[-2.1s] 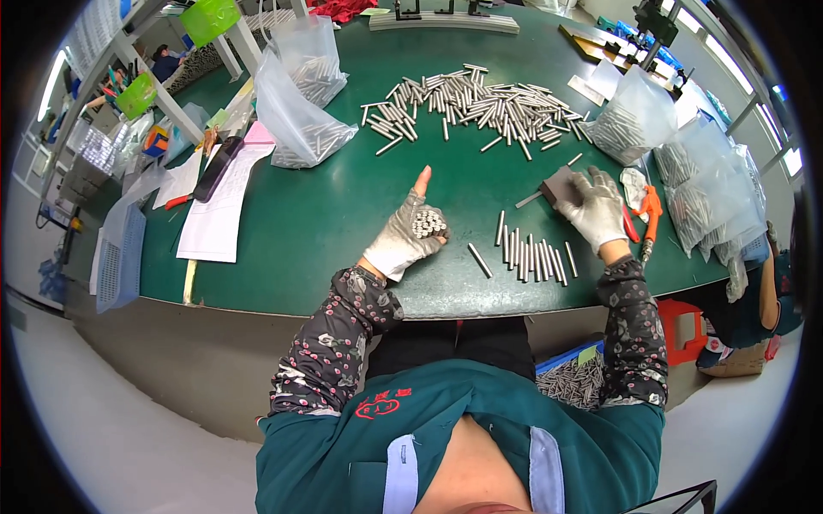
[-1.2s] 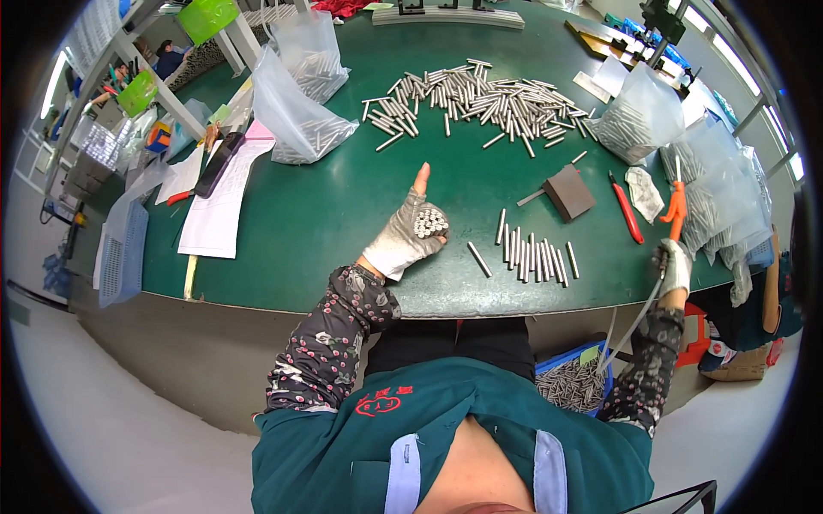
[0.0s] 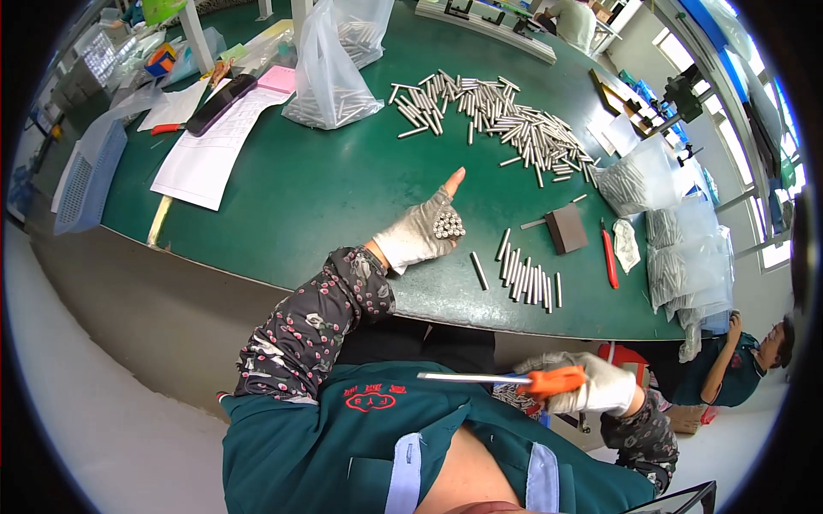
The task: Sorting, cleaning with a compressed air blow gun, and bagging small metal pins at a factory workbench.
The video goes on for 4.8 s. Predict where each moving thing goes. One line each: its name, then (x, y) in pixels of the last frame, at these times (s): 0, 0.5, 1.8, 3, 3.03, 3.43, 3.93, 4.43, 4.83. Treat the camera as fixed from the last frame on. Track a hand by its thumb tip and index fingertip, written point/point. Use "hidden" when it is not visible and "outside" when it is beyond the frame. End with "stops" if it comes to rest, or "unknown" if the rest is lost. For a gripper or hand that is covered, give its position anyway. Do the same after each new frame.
orange air blow gun: (553, 382) (561, 250) (555, 248) (567, 265) (567, 266) (560, 263) (553, 266) (563, 244) (555, 243)
left hand: (452, 249)/(457, 170) (455, 250)/(471, 209) (452, 251)/(457, 225) stops
right hand: (544, 416)/(534, 383) (556, 283)/(565, 269) (546, 281)/(573, 277) (559, 292)/(581, 284) (559, 292)/(581, 284) (551, 290)/(575, 285) (543, 294)/(565, 285) (555, 273)/(579, 269) (550, 273)/(575, 267)

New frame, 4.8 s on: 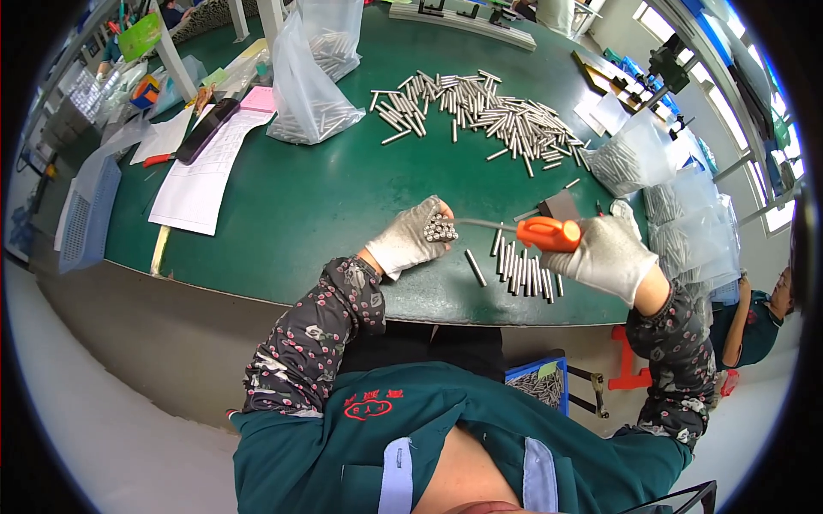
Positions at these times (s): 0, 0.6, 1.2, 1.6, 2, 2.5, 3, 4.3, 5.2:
orange air blow gun: (547, 233) (541, 234) (542, 234) (553, 236) (561, 247) (623, 214) (636, 249) (621, 255) (621, 255)
bundle of metal pins: (440, 229) (441, 229) (438, 230) (437, 229) (438, 230) (439, 230) (423, 230) (417, 219) (420, 231)
right hand: (545, 263)/(572, 254) (538, 263)/(560, 251) (541, 263)/(566, 257) (549, 268)/(576, 262) (557, 271)/(584, 268) (612, 228)/(602, 225) (625, 244)/(623, 250) (432, 229)/(432, 212) (440, 244)/(431, 224)

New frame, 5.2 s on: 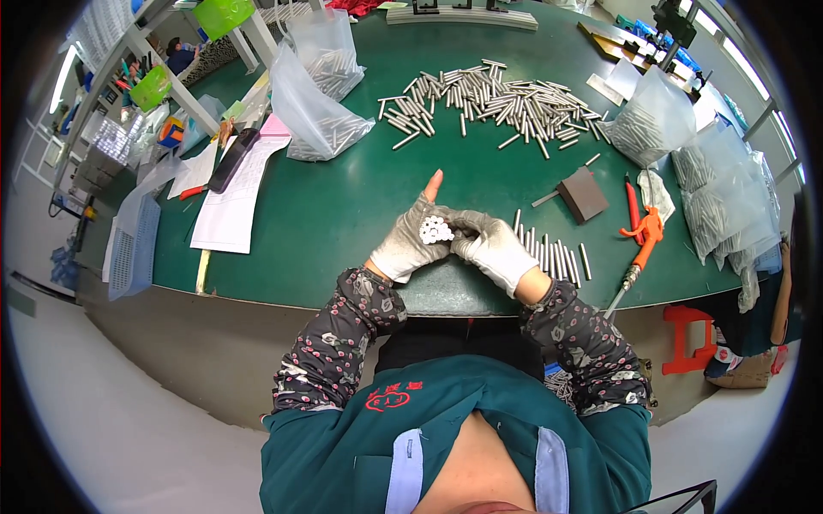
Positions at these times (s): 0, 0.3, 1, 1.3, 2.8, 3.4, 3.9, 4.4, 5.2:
orange air blow gun: (649, 230) (649, 230) (649, 230) (649, 230) (641, 230) (688, 230) (617, 326) (581, 245) (530, 237)
left hand: (452, 255)/(431, 174) (456, 251)/(431, 172) (450, 223)/(414, 170) (442, 261)/(423, 193) (450, 248)/(444, 229) (451, 246)/(445, 228) (451, 248)/(446, 229) stops
right hand: (454, 240)/(445, 222) (455, 240)/(447, 223) (403, 237)/(427, 200) (413, 233)/(418, 208) (631, 204)/(641, 210) (670, 251)/(670, 247) (617, 366)/(576, 345) (593, 285)/(608, 270) (551, 274)/(576, 263)

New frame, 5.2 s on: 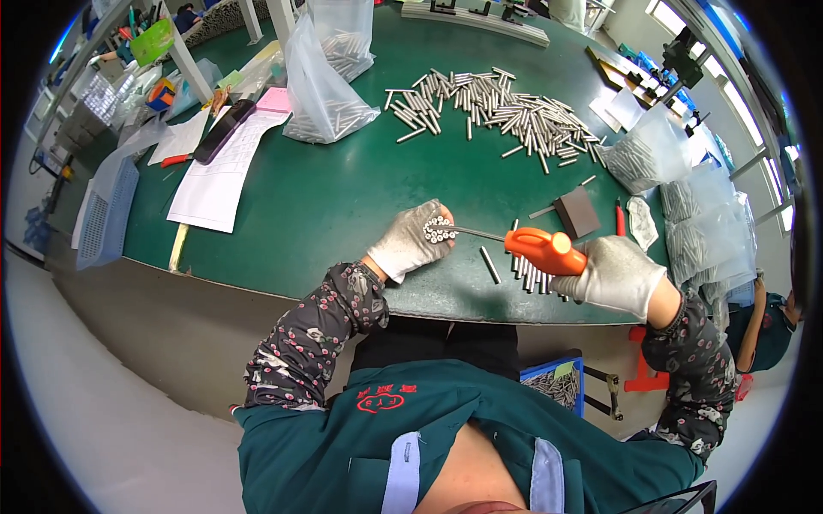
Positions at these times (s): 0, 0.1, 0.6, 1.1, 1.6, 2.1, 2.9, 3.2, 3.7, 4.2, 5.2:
orange air blow gun: (543, 249) (545, 243) (564, 253) (564, 260) (588, 241) (643, 230) (628, 233) stops
bundle of metal pins: (438, 230) (440, 231) (437, 229) (435, 229) (433, 232) (433, 230) (388, 205) (400, 206) (380, 205) (258, 151) (322, 80)
clear plastic bag of pins: (321, 96) (321, 96) (321, 96) (321, 96) (321, 96) (321, 96) (321, 96) (321, 96) (321, 96) (320, 91) (336, 82)
left hand: (454, 250)/(450, 229) (453, 249)/(449, 228) (448, 248)/(446, 228) (448, 248)/(444, 229) (447, 249)/(445, 229) (443, 252)/(442, 229) (382, 178)/(383, 180) (392, 181)/(389, 181) (365, 182)/(368, 181) (244, 124)/(251, 121) (301, 95)/(314, 83)
right hand: (552, 286)/(572, 278) (552, 281)/(572, 274) (569, 296)/(587, 291) (570, 298)/(586, 291) (587, 278)/(594, 280) (633, 240)/(635, 240) (506, 267)/(511, 236) (432, 244)/(433, 234) (399, 193)/(405, 191) (340, 72)/(320, 71) (372, 64)/(364, 63)

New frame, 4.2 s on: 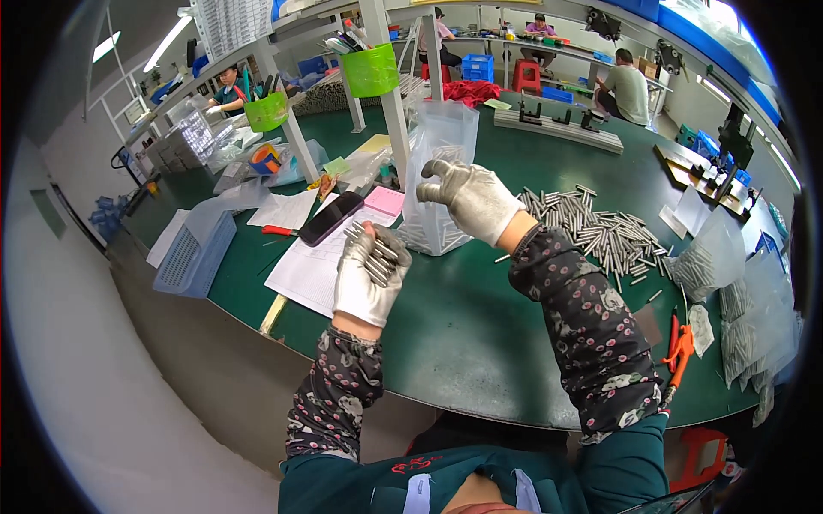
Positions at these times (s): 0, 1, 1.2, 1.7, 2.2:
bundle of metal pins: (375, 256) (432, 196) hidden hidden hidden
clear plastic bag of pins: (433, 209) (449, 205) (449, 195) (458, 208) (482, 214)
left hand: (365, 229)/(372, 227) (414, 208)/(424, 197) (411, 196)/(417, 187) (456, 199)/(468, 187) (490, 323)/(526, 309)
right hand: (453, 196)/(435, 192) (480, 191)/(473, 188) (479, 176)/(473, 171) (498, 182)/(488, 177) (657, 336)/(656, 328)

